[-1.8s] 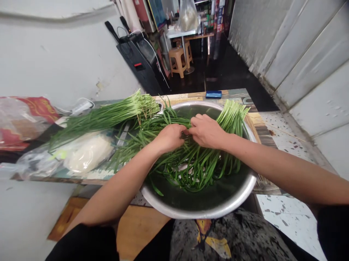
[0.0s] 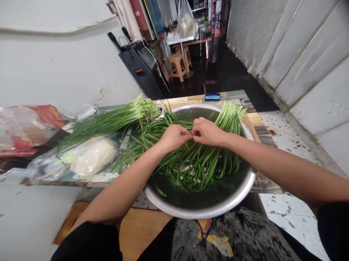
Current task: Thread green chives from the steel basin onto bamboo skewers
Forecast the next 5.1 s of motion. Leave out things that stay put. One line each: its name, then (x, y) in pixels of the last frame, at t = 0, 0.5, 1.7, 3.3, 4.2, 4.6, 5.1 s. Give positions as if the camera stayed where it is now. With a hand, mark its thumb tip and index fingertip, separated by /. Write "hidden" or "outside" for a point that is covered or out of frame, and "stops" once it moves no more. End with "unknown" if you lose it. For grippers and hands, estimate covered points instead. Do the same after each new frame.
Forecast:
bamboo skewer threaded with green chives: (227, 129) (227, 129) (227, 129) (227, 129) (220, 133) (217, 135) (216, 128)
left hand: (190, 137)/(190, 138) (190, 137)/(192, 137) (187, 127)/(188, 126) (190, 136)/(189, 139) (195, 156)/(197, 123) (186, 133)/(195, 116) (187, 133)/(192, 101)
right hand: (194, 137)/(194, 138) (194, 134)/(194, 136) (187, 125)/(188, 126) (322, 154)/(321, 162) unknown

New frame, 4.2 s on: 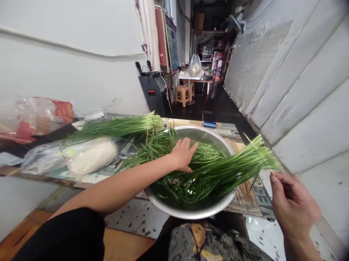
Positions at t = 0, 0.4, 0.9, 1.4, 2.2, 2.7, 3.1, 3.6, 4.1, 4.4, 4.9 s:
bamboo skewer threaded with green chives: (214, 151) (212, 151) (214, 144) (216, 134) (209, 165) stops
left hand: (190, 169)/(196, 142) (184, 149)/(194, 136) (187, 147)/(195, 124) (207, 158)/(212, 154) (210, 142)/(210, 142) (209, 140)/(210, 140) (212, 141)/(213, 140) (217, 141)/(216, 140) stops

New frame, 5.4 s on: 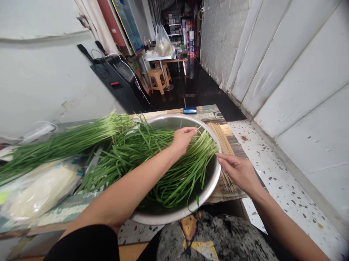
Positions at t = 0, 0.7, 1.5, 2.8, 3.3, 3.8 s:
left hand: (198, 132)/(198, 130) (197, 131)/(197, 130) (198, 131)/(198, 130) (204, 134)/(204, 136) (209, 135)/(206, 139) (191, 141)/(192, 142)

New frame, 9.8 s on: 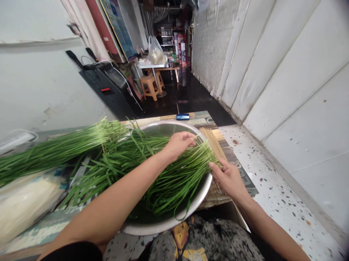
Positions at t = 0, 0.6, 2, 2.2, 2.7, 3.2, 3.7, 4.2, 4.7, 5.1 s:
bamboo skewer threaded with green chives: (191, 167) (191, 167) (191, 167) (191, 167) (191, 167) (191, 167) (189, 170) (206, 164) (204, 171) (195, 188)
left hand: (195, 139)/(197, 139) (197, 139)/(198, 139) (197, 139)/(198, 140) (197, 139)/(198, 140) (198, 139)/(198, 139) (198, 140)/(199, 140) (201, 147)/(201, 146) unknown
right hand: (210, 163)/(205, 156) (209, 163)/(205, 156) (209, 163)/(205, 157) (210, 163)/(205, 157) (210, 162)/(205, 156) (210, 163)/(205, 157) (211, 164)/(203, 157) (213, 166)/(204, 156) (212, 176)/(203, 164) (215, 196)/(203, 182)

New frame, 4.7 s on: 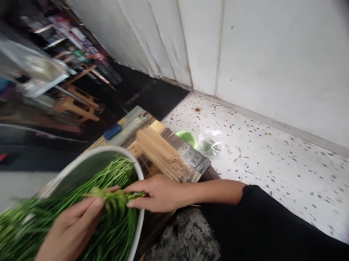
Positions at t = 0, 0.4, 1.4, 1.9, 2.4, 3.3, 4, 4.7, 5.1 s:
bamboo skewer threaded with green chives: (115, 214) (100, 253) (107, 215) (109, 212) (112, 210) (109, 212) (108, 213) (110, 213) (111, 210)
right hand: (127, 211)/(120, 198) (136, 235)/(116, 229) (121, 200)/(127, 193) (123, 198)/(133, 197) (125, 196)/(131, 188) (124, 198)/(132, 195) (123, 199)/(134, 198) (126, 201)/(135, 198) (129, 199)/(138, 198)

